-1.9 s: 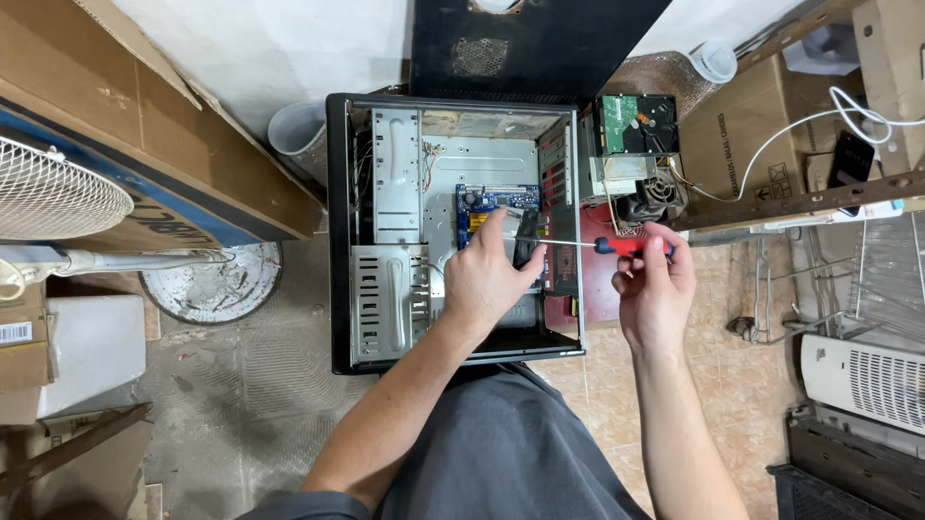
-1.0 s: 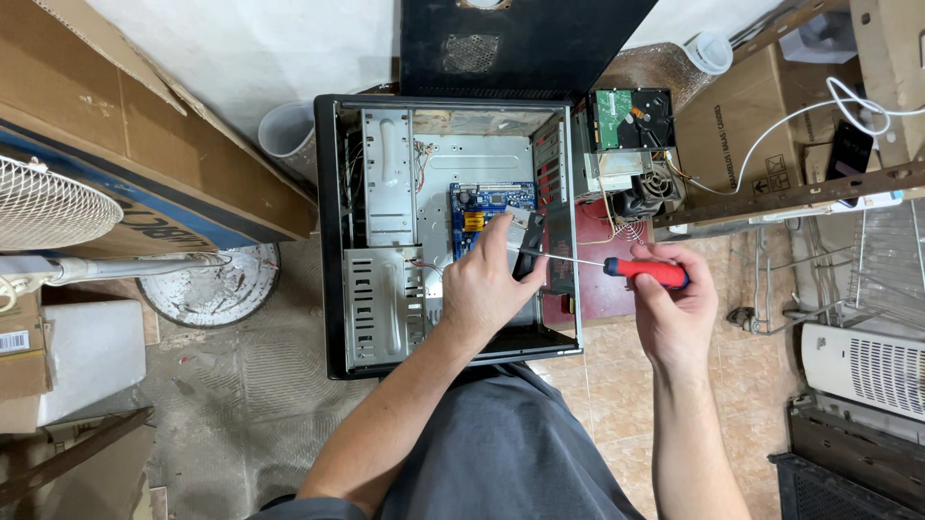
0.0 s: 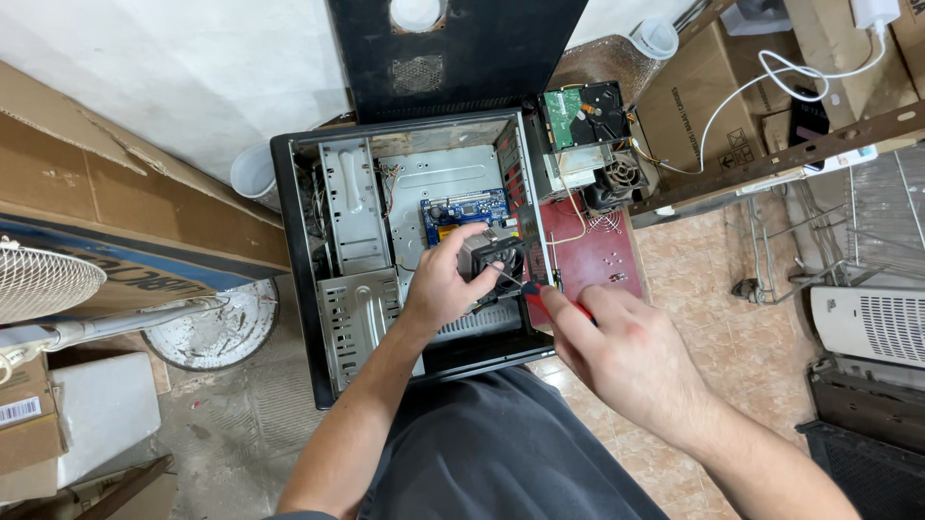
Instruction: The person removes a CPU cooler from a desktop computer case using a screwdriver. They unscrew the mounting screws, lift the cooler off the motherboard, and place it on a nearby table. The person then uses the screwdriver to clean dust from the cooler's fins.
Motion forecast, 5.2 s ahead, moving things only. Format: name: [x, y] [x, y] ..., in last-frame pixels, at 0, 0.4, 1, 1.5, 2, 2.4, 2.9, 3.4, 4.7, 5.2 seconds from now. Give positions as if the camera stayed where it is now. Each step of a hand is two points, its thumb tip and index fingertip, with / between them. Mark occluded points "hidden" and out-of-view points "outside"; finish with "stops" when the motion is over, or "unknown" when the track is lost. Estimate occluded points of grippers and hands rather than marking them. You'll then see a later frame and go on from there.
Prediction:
CPU cooler with black fan and aluminum heatsink: [491, 260] [491, 259] [494, 259] [494, 260] [497, 262] [494, 258] [488, 242] [489, 244] [490, 241] [489, 236]
left hand: [497, 270]/[487, 228] [494, 270]/[484, 229] [502, 272]/[488, 231] [501, 272]/[489, 232] [506, 273]/[493, 232] [501, 269]/[489, 227] [491, 241]/[477, 208] [495, 240]/[480, 207] stops
right hand: [560, 317]/[549, 298] [543, 323]/[545, 292] [541, 319]/[571, 296] [536, 328]/[567, 281] [542, 326]/[545, 317] [545, 308]/[543, 296] [560, 315]/[562, 303] [551, 325]/[542, 321] [544, 325]/[538, 311] [547, 310]/[541, 293]

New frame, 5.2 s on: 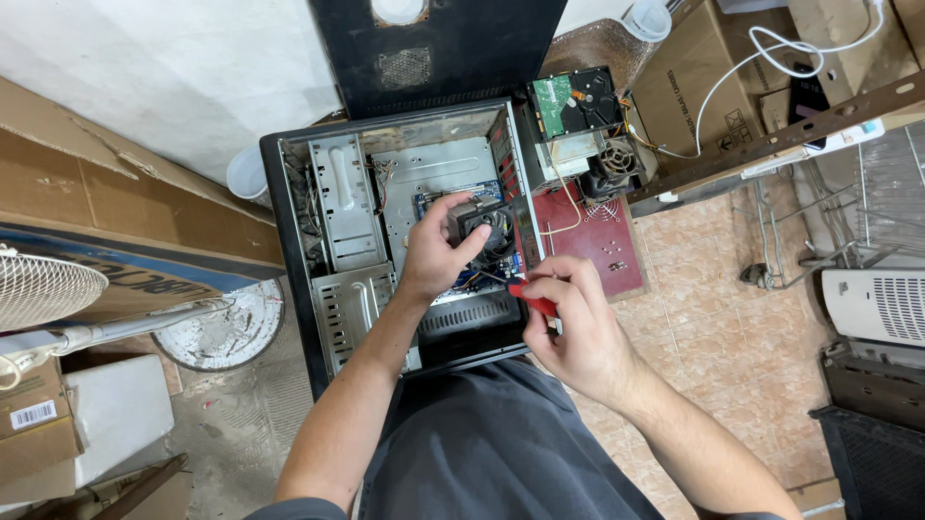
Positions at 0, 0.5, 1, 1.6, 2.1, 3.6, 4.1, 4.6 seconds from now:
red and blue handled screwdriver: [517, 290] [515, 293] [567, 277] [560, 272] [551, 269] [549, 263] [549, 267] [555, 271]
right hand: [534, 302]/[527, 285] [527, 302]/[519, 293] [578, 277]/[600, 272] [570, 280]/[593, 267] [563, 286]/[574, 249] [575, 288]/[580, 259] [572, 283]/[587, 260] [559, 287]/[597, 257]

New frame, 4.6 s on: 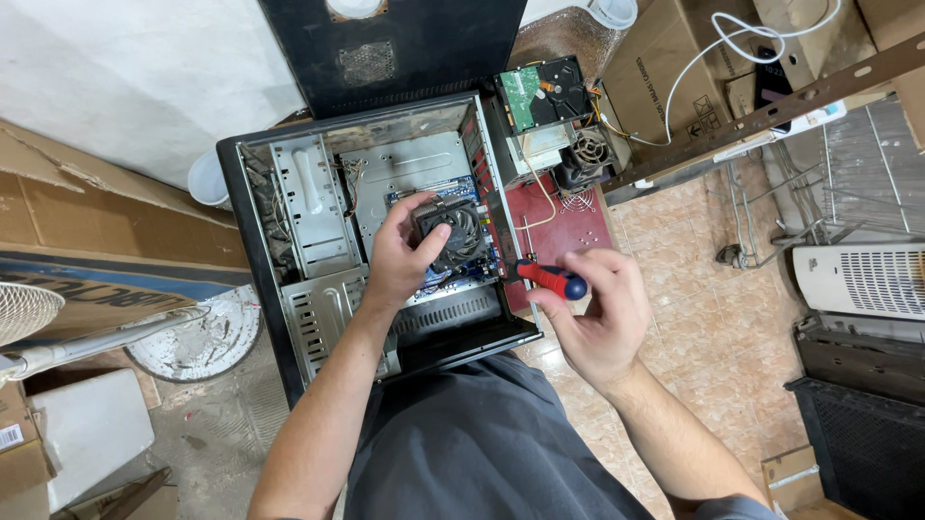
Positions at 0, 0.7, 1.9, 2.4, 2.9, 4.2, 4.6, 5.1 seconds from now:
CPU cooler with black fan and aluminum heatsink: [449, 233] [449, 238] [448, 238] [465, 260] [447, 255] [442, 229] [443, 231] [443, 244]
red and blue handled screwdriver: [529, 270] [523, 264] [549, 258] [511, 243] [503, 277] [471, 243] stops
left hand: [449, 228]/[433, 195] [451, 234]/[434, 199] [462, 245]/[441, 209] [469, 268]/[451, 230] [468, 254]/[447, 226] [458, 227]/[438, 197] [457, 228]/[440, 200] [453, 235]/[445, 209]
right hand: [535, 286]/[570, 254] [534, 278]/[551, 242] [531, 274]/[544, 244] [486, 253]/[497, 231] [505, 287]/[492, 252] [488, 260]/[475, 260] [503, 260]/[479, 246] [492, 274]/[481, 256]

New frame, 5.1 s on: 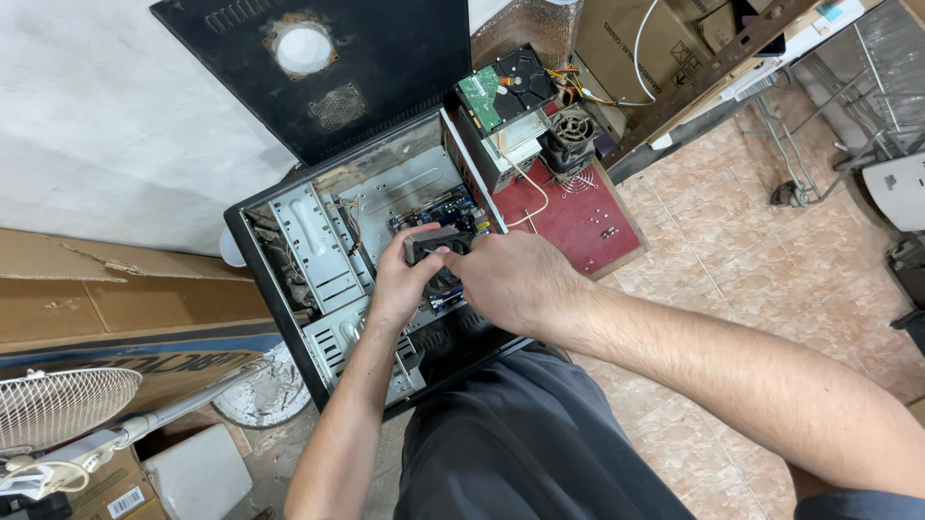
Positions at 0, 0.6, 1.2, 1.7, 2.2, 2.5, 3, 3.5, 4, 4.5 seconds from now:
red and blue handled screwdriver: [439, 254] [436, 254] [440, 258] [495, 247] [520, 258] [517, 262] [518, 264] [524, 269] [503, 294] [491, 278]
left hand: [444, 246]/[434, 223] [441, 246]/[431, 223] [444, 249]/[434, 225] [451, 257]/[431, 227] [474, 263]/[439, 228] [448, 255]/[431, 225] [439, 250]/[431, 223] [438, 253]/[430, 225] [463, 254]/[438, 226] [459, 254]/[427, 228]
right hand: [467, 278]/[458, 263] [477, 267]/[457, 258] [470, 278]/[459, 265] [501, 266]/[489, 230] [510, 275]/[503, 245] [511, 279]/[503, 251] [513, 282]/[507, 254] [518, 287]/[511, 261] [503, 303]/[488, 277] [500, 290]/[486, 271]

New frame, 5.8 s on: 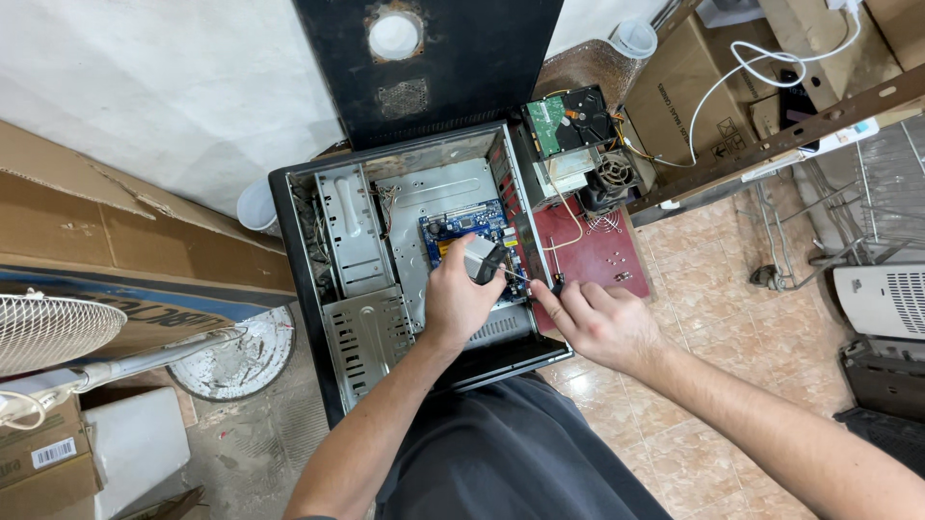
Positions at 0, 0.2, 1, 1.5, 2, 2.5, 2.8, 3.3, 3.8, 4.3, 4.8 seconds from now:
red and blue handled screwdriver: [532, 285] [547, 297] [533, 290] [533, 299] [522, 299] [502, 282] stops
left hand: [501, 271]/[472, 236] [507, 279]/[479, 236] [501, 274]/[470, 233] [495, 269]/[484, 237] [500, 270]/[490, 239] [497, 264]/[485, 232] [494, 262]/[481, 230] [483, 255]/[473, 227] [476, 253]/[468, 230] [481, 258]/[473, 231] [491, 263]/[474, 232]
right hand: [568, 307]/[537, 286] [561, 314]/[543, 291] [565, 313]/[538, 293] [544, 318]/[531, 293] [534, 317]/[522, 295] [516, 303]/[518, 307] [527, 297]/[520, 298] [529, 292]/[519, 274] [526, 299]/[521, 278] [522, 296]/[520, 282] [533, 296]/[522, 287]

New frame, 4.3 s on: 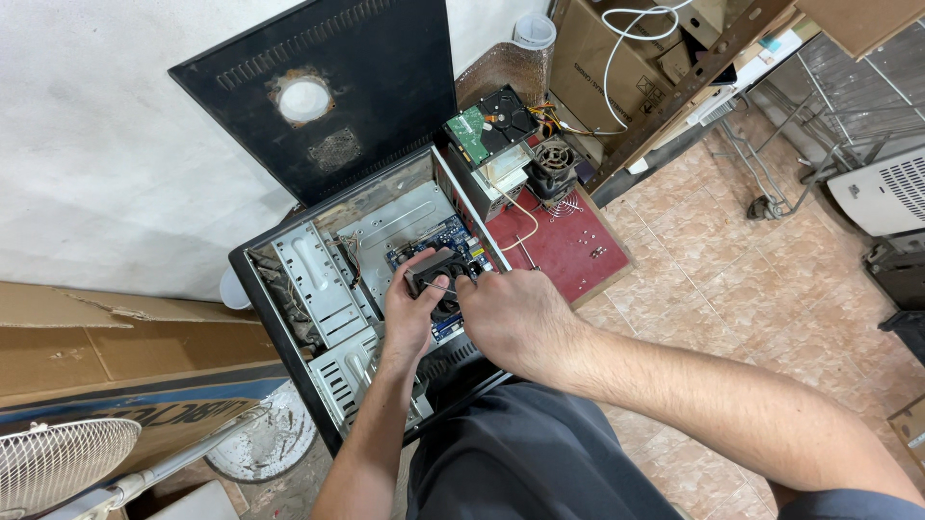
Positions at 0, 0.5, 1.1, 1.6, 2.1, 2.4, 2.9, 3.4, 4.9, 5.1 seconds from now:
CPU cooler with black fan and aluminum heatsink: [438, 279] [437, 279] [436, 280] [437, 280] [437, 285] [440, 286] [449, 302] [462, 312] stops
red and blue handled screwdriver: [454, 293] [450, 290] [472, 299] [459, 292] [456, 294] [476, 301] [482, 305] [506, 313] [480, 332] [478, 333]
left hand: [442, 274]/[430, 250] [449, 277]/[429, 252] [443, 275]/[426, 247] [448, 274]/[428, 250] [444, 278]/[429, 256] [453, 282]/[428, 259] [453, 291]/[444, 273] [469, 299]/[462, 282] stops
right hand: [474, 301]/[471, 288] [483, 297]/[472, 292] [484, 316]/[485, 298] [485, 305]/[487, 308] [484, 301]/[474, 297] [482, 311]/[495, 309] [490, 315]/[479, 294] [500, 331]/[502, 298] [479, 343]/[482, 324] [480, 342]/[481, 323]

